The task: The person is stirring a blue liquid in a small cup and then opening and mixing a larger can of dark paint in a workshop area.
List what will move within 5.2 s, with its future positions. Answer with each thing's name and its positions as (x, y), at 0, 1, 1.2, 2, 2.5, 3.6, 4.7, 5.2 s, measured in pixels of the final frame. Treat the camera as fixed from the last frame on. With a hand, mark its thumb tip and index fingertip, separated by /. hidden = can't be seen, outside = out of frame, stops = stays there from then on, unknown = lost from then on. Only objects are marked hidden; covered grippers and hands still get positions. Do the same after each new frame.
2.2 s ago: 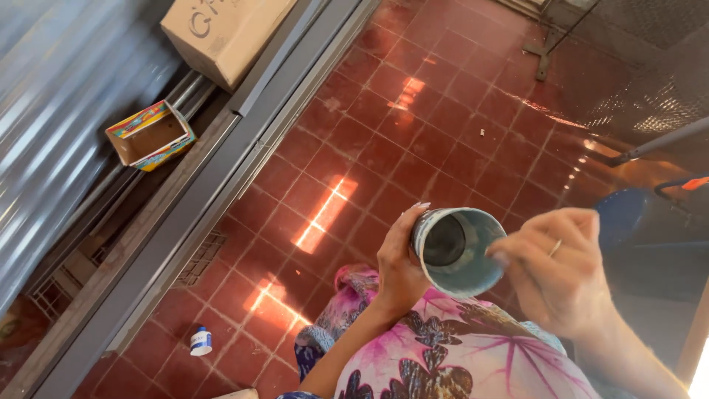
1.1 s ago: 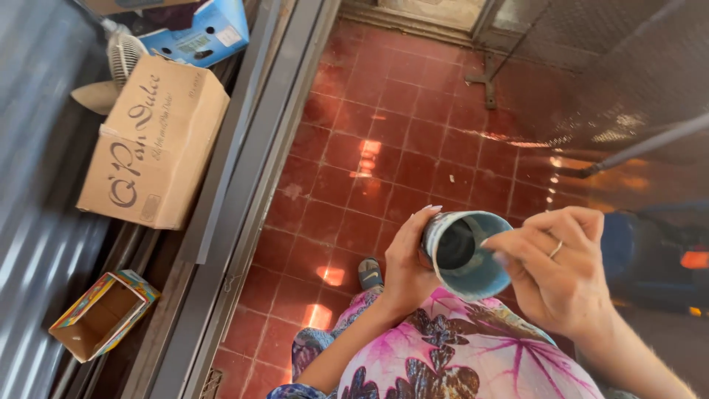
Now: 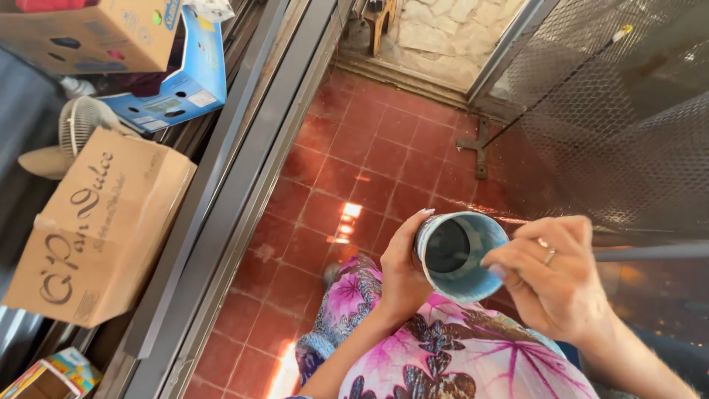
small paint-coated cup: (461, 256) (381, 49) (383, 41) outside outside outside outside outside
thin metal stirring rod: (474, 263) (377, 7) outside outside outside outside outside outside
left hand: (454, 254)/(428, 213) (378, 52)/(366, 11) (377, 44)/(366, 3) outside outside outside outside outside
right hand: (492, 263)/(482, 260) outside/(383, 10) outside outside outside outside outside outside

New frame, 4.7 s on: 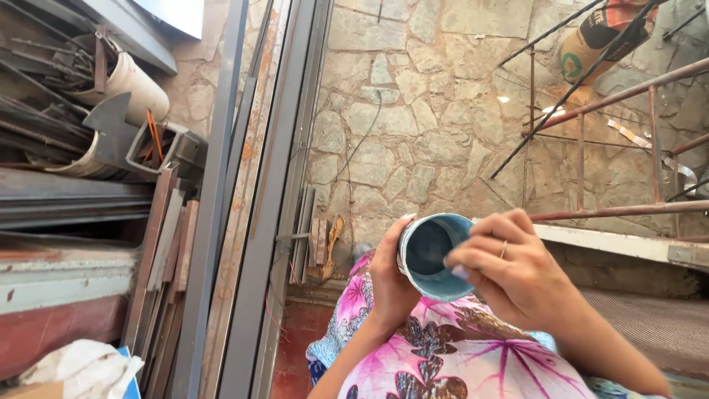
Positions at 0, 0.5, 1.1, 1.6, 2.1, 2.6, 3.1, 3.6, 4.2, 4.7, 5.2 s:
small paint-coated cup: (441, 256) (420, 173) (416, 109) (478, 40) (528, 0) outside outside outside outside outside outside
thin metal stirring rod: (439, 262) (420, 154) (408, 71) outside outside outside outside outside outside outside outside
left hand: (429, 253)/(408, 220) (410, 171)/(396, 138) (408, 109)/(396, 75) (466, 42)/(453, 10) (515, 5)/outside outside outside outside outside outside outside
right hand: (464, 262)/(457, 257) (431, 156)/(425, 154) (424, 70)/(421, 71) outside outside outside outside outside outside outside outside

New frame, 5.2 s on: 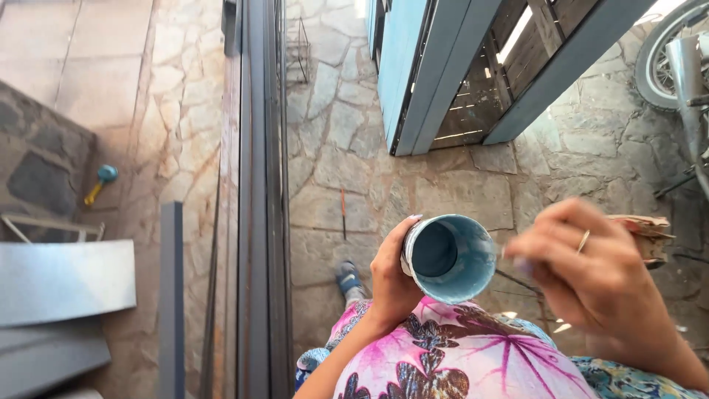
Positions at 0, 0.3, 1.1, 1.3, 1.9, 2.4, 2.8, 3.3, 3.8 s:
small paint-coated cup: (449, 258) (394, 210) (389, 128) (409, 101) (465, 81) (481, 84) (482, 84) (469, 35) outside
thin metal stirring rod: (491, 250) (398, 170) (374, 71) (401, 40) (482, 24) (495, 20) (494, 19) outside outside
left hand: (432, 256)/(416, 221) (381, 209)/(367, 175) (384, 129)/(366, 102) (403, 105)/(385, 76) (454, 83)/(438, 53) (471, 85)/(454, 56) (468, 83)/(453, 56) (470, 62)/(437, 21) outside
right hand: (518, 268)/(508, 266) (412, 184)/(412, 186) (384, 72)/(385, 82) (407, 43)/(410, 48) (488, 28)/(486, 36) (512, 18)/(506, 28) (514, 10)/(511, 25) outside outside

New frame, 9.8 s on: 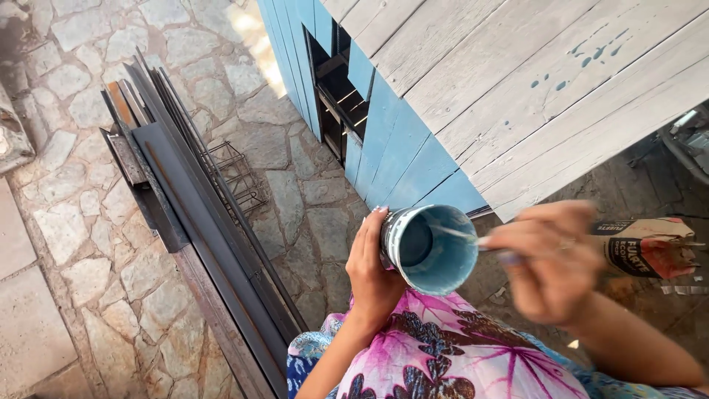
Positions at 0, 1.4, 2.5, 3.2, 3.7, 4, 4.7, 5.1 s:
small paint-coated cup: (430, 248) (435, 268) (469, 272) (549, 327) (593, 393) outside outside outside
thin metal stirring rod: (463, 236) (435, 262) (497, 278) (611, 350) outside outside outside outside
left hand: (404, 244)/(384, 213) (424, 269)/(405, 234) (459, 277)/(444, 237) (523, 317)/(516, 284) (563, 379)/(554, 349) outside/(564, 373) outside/(579, 385) outside/(588, 394)
right hand: (514, 250)/(494, 251) (450, 275)/(444, 271) (511, 280)/(504, 282) (641, 365)/(614, 355) outside outside outside outside

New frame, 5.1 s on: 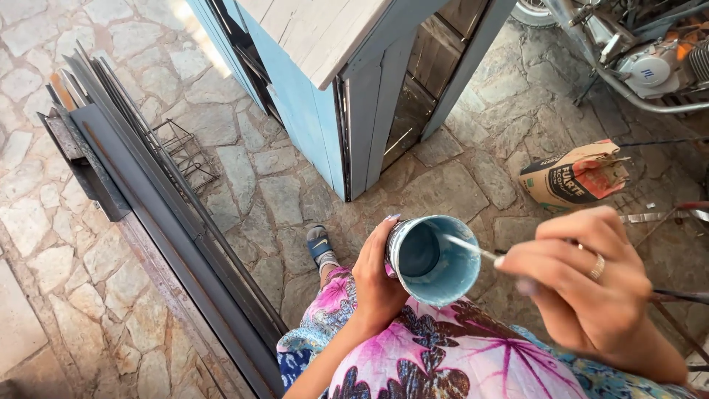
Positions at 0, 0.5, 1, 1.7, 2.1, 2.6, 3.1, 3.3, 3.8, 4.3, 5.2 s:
small paint-coated cup: (434, 259) (431, 262) (426, 265) (398, 266) (343, 265) (302, 265) (263, 249) (248, 248) (211, 250) (213, 249) (221, 249)
thin metal stirring rod: (474, 248) (447, 257) (423, 269) (384, 275) (313, 271) (254, 268) (208, 246) (185, 229) (133, 232) (121, 234) (133, 230)
left hand: (415, 256)/(393, 222) (409, 256)/(390, 225) (406, 259)/(386, 229) (376, 260)/(356, 231) (328, 259)/(302, 229) (290, 260)/(270, 225) (261, 251)/(240, 216) (245, 249)/(224, 214) (213, 248)/(194, 215) stops
right hand: (518, 291)/(499, 274) (463, 273)/(457, 266) (447, 273)/(437, 267) (405, 277)/(397, 272) (336, 278)/(328, 271) (269, 277)/(268, 271) (217, 253)/(217, 248) (187, 248)/(197, 244) (125, 250)/(142, 248) (113, 248)/(131, 248) (133, 244)/(149, 242)

